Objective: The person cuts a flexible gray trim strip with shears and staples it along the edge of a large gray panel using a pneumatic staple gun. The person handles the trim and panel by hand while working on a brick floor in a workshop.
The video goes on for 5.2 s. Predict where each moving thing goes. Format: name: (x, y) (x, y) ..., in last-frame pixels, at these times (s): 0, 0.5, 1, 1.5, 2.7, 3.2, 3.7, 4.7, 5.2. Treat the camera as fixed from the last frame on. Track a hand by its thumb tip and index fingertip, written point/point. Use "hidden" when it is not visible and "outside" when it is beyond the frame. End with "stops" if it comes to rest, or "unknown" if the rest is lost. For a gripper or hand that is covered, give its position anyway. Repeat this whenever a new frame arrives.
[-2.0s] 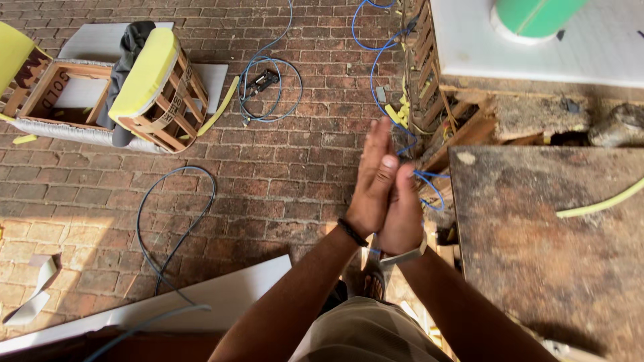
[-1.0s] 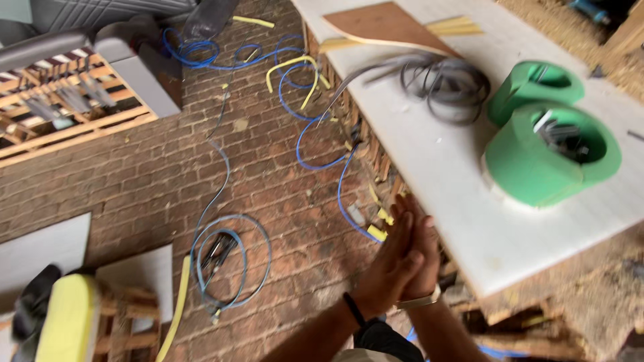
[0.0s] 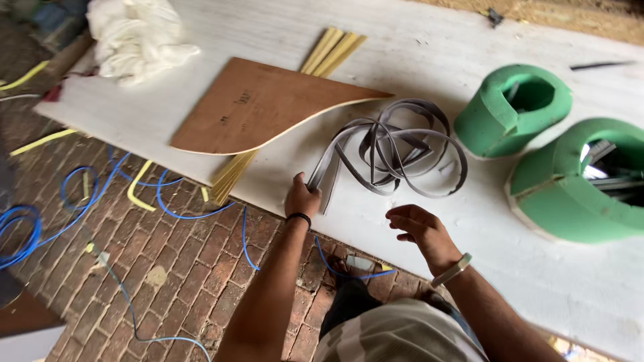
gray trim strip: (367, 185) (380, 207) (433, 265) (427, 275) (438, 284) (449, 333) (509, 309) outside outside
long coiled gray trim strip: (392, 141) (413, 172) (425, 219) (425, 219) (416, 211) (476, 248) (476, 248) hidden hidden
left hand: (313, 190)/(300, 175) (330, 156)/(325, 159) (399, 260)/(398, 259) (413, 299)/(404, 280) (389, 180)/(382, 190) (470, 326)/(483, 318) outside outside outside
right hand: (393, 220)/(387, 216) (344, 239)/(357, 230) (508, 294)/(507, 312) (436, 285)/(429, 271) (435, 296)/(422, 298) (505, 336)/(474, 325) outside outside outside

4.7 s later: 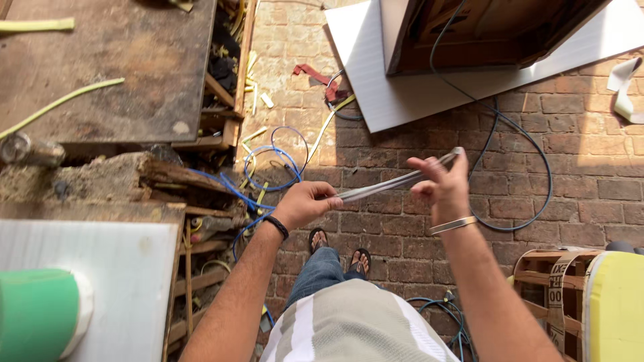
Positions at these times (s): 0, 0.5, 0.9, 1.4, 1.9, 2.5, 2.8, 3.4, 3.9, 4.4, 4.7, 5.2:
gray trim strip: (387, 184) (375, 170) (395, 84) (424, 29) (434, 0) (488, 12) (515, 16) (551, 29) stops
brass-handled shears: hidden (151, 88) (151, 88) (151, 88) (151, 88) (151, 88) (151, 88) (151, 88) (151, 88) (151, 88) (151, 88) (158, 150)
left hand: (340, 203)/(337, 203) (370, 153)/(360, 152) (380, 14)/(376, 18) outside outside outside outside outside (318, 37)/(317, 44) (290, 66)/(289, 73) (295, 73)/(296, 78) (296, 82)/(297, 88)
right hand: (433, 158)/(453, 150) (416, 152)/(416, 156) (435, 48)/(431, 56) outside outside outside outside (392, 7)/(393, 14) (240, 62)/(243, 70) (177, 144)/(180, 143) (175, 154)/(176, 152) (176, 174)/(176, 168)

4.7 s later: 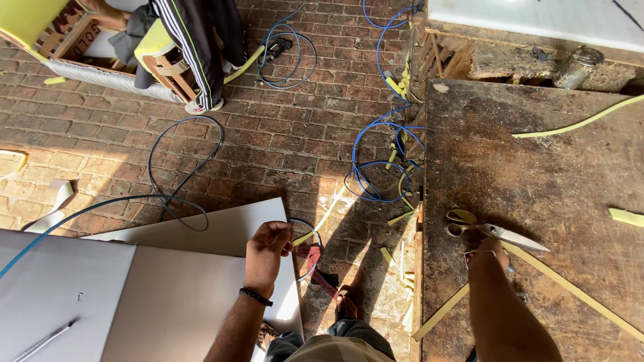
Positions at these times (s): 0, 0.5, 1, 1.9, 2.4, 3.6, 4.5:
gray trim strip: (42, 342) (42, 342) (42, 342) (42, 342) outside (40, 357) (37, 352)
brass-handled shears: (490, 230) (489, 228) (481, 219) outside (120, 326) (141, 273) (134, 274)
left hand: (286, 230)/(288, 228) (291, 232)/(293, 229) (301, 225)/(303, 222) (121, 312)/(148, 308) (96, 336)/(128, 336) (135, 294)/(141, 295) (130, 292)/(136, 293)
right hand: (474, 235)/(476, 243) (465, 207)/(470, 220) (455, 209)/(463, 224) (199, 331)/(194, 358) (180, 332)/(197, 328) (191, 262)/(209, 254) (183, 260)/(205, 252)

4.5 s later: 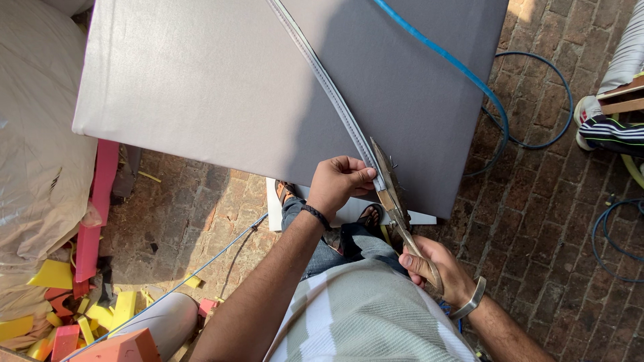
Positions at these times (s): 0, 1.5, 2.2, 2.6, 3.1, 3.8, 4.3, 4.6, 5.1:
gray trim strip: (317, 70) (324, 88) (334, 105) (340, 115) (350, 118) (360, 126) (366, 129) (362, 135) (368, 141)
brass-handled shears: (396, 213) (401, 218) (403, 221) (404, 219) (405, 214) (407, 210) stops
left hand: (371, 170)/(369, 171) (372, 173)/(373, 178) (369, 167)/(371, 173) (375, 178)/(375, 183) (376, 177)/(377, 182) (376, 169)/(377, 175) (382, 171)/(382, 176) (373, 154)/(375, 160) (374, 156)/(376, 162)
right hand: (402, 253)/(407, 261) (402, 258)/(413, 270) (404, 258)/(413, 273) (401, 256)/(406, 267) (400, 252)/(406, 262) (399, 252)/(407, 262) (404, 249)/(409, 260) (405, 252)/(412, 263) (407, 253)/(415, 264)

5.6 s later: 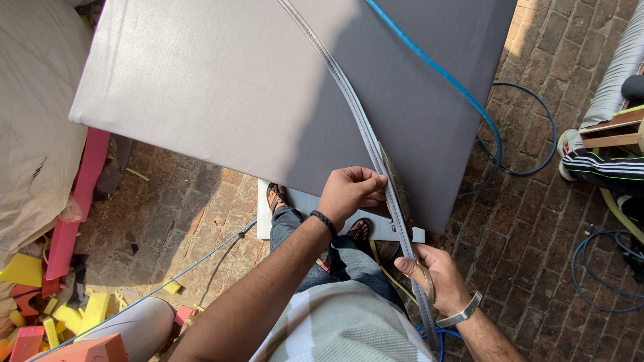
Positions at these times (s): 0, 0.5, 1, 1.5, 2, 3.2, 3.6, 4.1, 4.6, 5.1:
gray trim strip: (382, 171) (386, 182) (388, 192) (388, 196) (389, 200) (385, 196) (386, 200) (385, 199) (388, 200) (383, 199)
left hand: (381, 176)/(380, 182) (384, 179)/(384, 185) (384, 180)/(383, 186) (379, 170)/(381, 175) (375, 157)/(376, 164) (376, 167)/(378, 172) (381, 182)/(381, 188) (375, 164)/(376, 169) (382, 168)/(382, 174) (371, 150)/(373, 156)
right hand: (399, 258)/(405, 270) (400, 255)/(402, 266) (399, 254)/(400, 265) (399, 254)/(401, 266) (398, 255)/(400, 264) (394, 255)/(398, 270) (391, 250)/(394, 265) stops

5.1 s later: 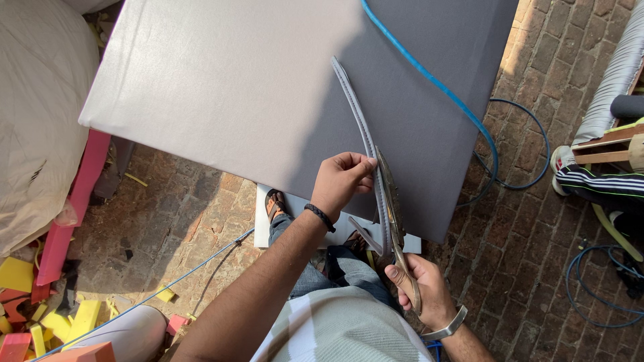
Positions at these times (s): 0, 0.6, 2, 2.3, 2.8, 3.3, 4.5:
left hand: (372, 163)/(374, 169) (378, 179)/(378, 184) (367, 174)/(368, 180) (367, 175)/(367, 180) (370, 177)/(370, 182) (361, 169)/(364, 174) (356, 153)/(359, 160)

